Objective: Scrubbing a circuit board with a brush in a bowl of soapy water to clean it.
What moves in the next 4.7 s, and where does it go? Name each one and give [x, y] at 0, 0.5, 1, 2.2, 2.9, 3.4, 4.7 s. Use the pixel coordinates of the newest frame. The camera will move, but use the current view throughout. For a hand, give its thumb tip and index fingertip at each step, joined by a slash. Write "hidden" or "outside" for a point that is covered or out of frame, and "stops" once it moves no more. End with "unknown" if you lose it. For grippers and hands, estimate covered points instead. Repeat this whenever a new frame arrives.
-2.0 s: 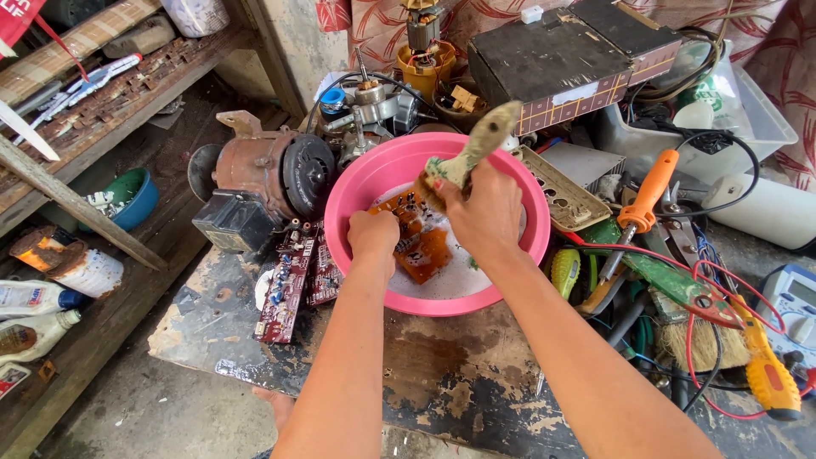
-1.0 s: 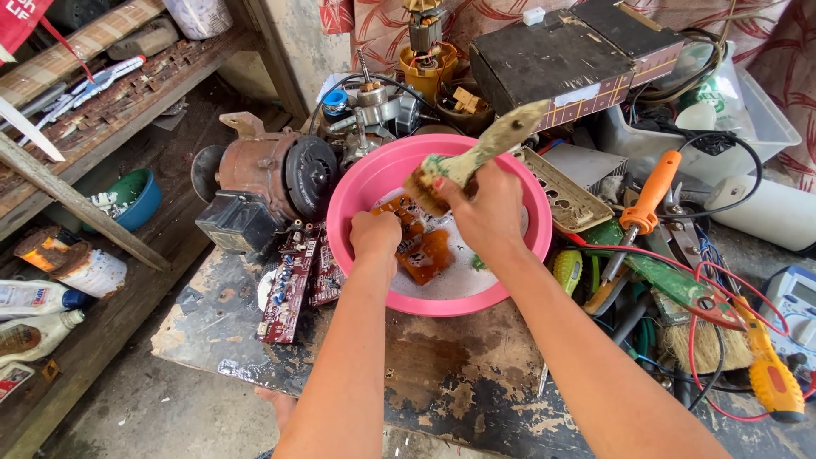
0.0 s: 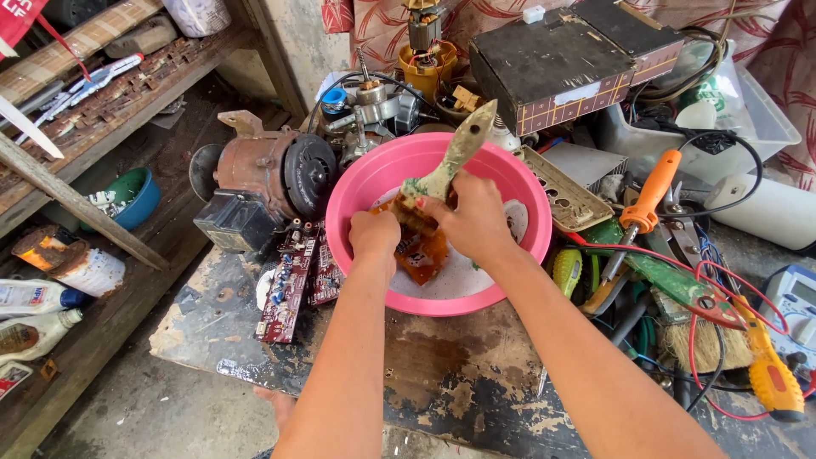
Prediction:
paintbrush with worn pale handle: [444, 173] [447, 172] [448, 168] [471, 158] [449, 168] [457, 164] [460, 164]
right hand: [419, 201]/[444, 198] [423, 197]/[450, 200] [425, 196]/[453, 198] [437, 179]/[464, 185] [431, 194]/[457, 194] [434, 188]/[462, 193] [432, 192]/[455, 190]

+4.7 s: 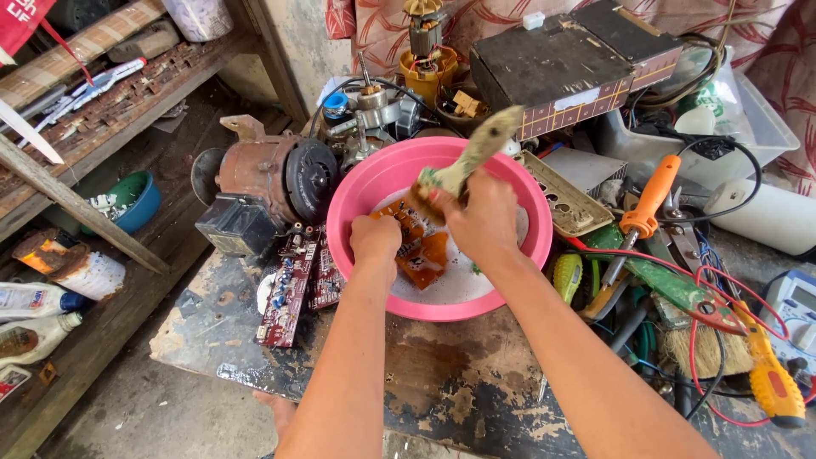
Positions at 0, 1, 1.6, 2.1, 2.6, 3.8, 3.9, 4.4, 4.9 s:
paintbrush with worn pale handle: [462, 168] [466, 166] [452, 172] [463, 165] [466, 166] [477, 163] [474, 166] [452, 172] [448, 176]

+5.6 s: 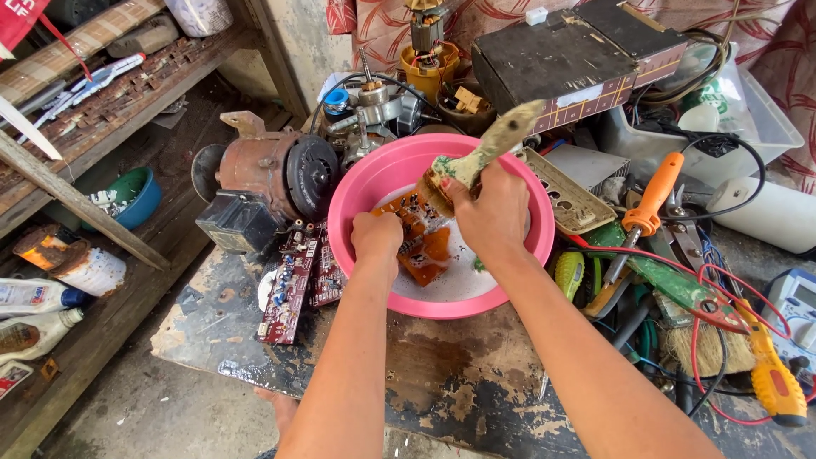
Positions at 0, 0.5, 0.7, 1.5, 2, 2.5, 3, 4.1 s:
paintbrush with worn pale handle: [474, 162] [465, 165] [451, 174] [473, 163] [469, 162] [477, 160] [478, 160] [450, 172]
right hand: [441, 185]/[467, 189] [438, 191]/[466, 196] [417, 205]/[445, 206] [442, 189]/[467, 184] [442, 190]/[467, 194] [446, 185]/[470, 189] [450, 187]/[473, 190] [426, 203]/[453, 208]

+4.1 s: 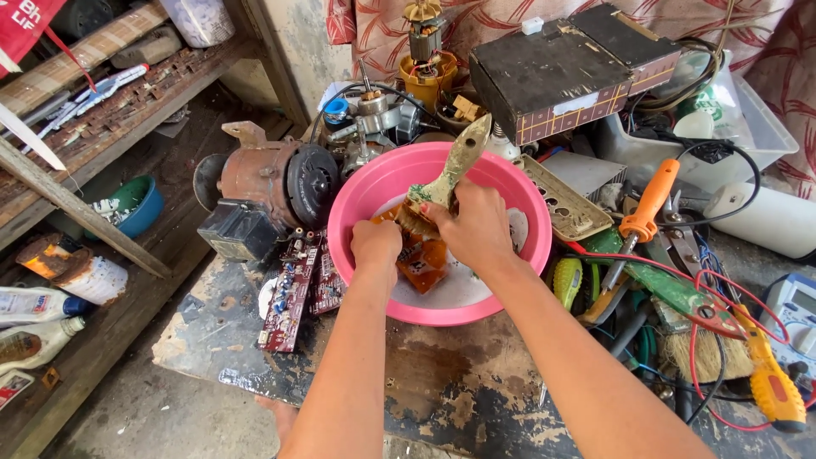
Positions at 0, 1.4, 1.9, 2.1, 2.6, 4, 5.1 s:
paintbrush with worn pale handle: [447, 179] [447, 181] [451, 179] [472, 167] [455, 176] [472, 174] [450, 190]
left hand: [390, 229]/[376, 229] [389, 230]/[375, 229] [387, 229]/[373, 229] [389, 232]/[374, 230] [386, 227]/[372, 228] [388, 234]/[380, 236] [392, 216]/[398, 233]
right hand: [425, 210]/[451, 214] [422, 210]/[448, 212] [429, 207]/[453, 213] [437, 194]/[464, 199] [429, 205]/[456, 206] [439, 197]/[462, 207] [419, 218]/[454, 231]

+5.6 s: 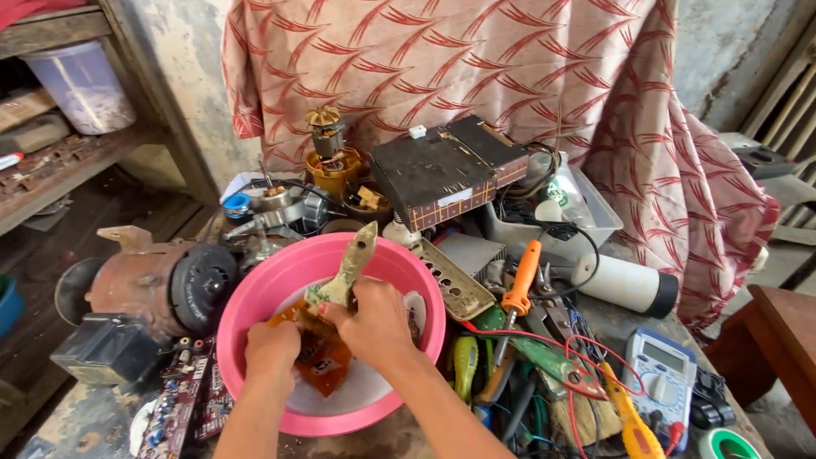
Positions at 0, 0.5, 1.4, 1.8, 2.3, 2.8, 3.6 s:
paintbrush with worn pale handle: [340, 283] [345, 279] [344, 282] [357, 273] [345, 282] [339, 286] [353, 279]
right hand: [324, 309]/[343, 322] [333, 304]/[356, 299] [319, 312]/[342, 309] [331, 294]/[354, 291] [321, 309]/[341, 307] [316, 313]/[340, 310] [329, 307]/[353, 303]

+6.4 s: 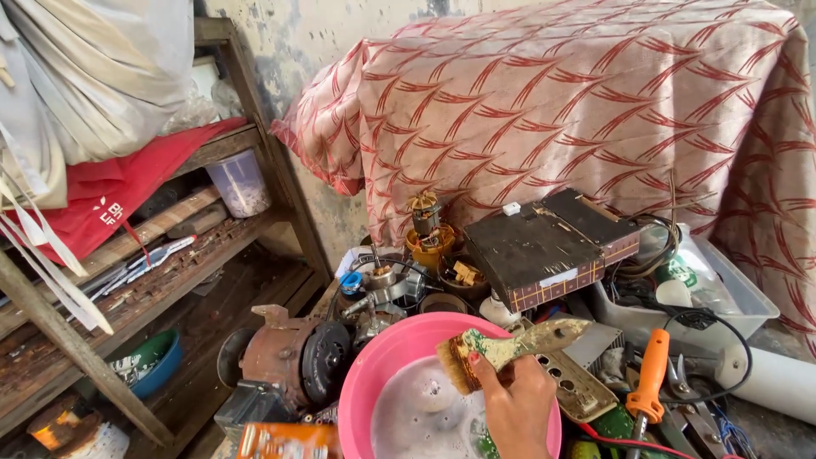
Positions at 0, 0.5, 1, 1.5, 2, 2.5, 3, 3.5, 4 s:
paintbrush with worn pale handle: [506, 348] [507, 351] [506, 349] [503, 346] [488, 348] [488, 346] [494, 341] [475, 353] [496, 341]
small green circuit board: [487, 444] [487, 444] [487, 444] [487, 444] [406, 392] [423, 412] [442, 429] [428, 420] [414, 395]
right hand: [474, 359]/[498, 388] [475, 357]/[495, 384] [474, 357]/[498, 389] [473, 355]/[506, 390] [463, 365]/[478, 366] [466, 365]/[485, 364] [473, 359]/[491, 360] [460, 368]/[474, 373] [470, 360]/[486, 368]

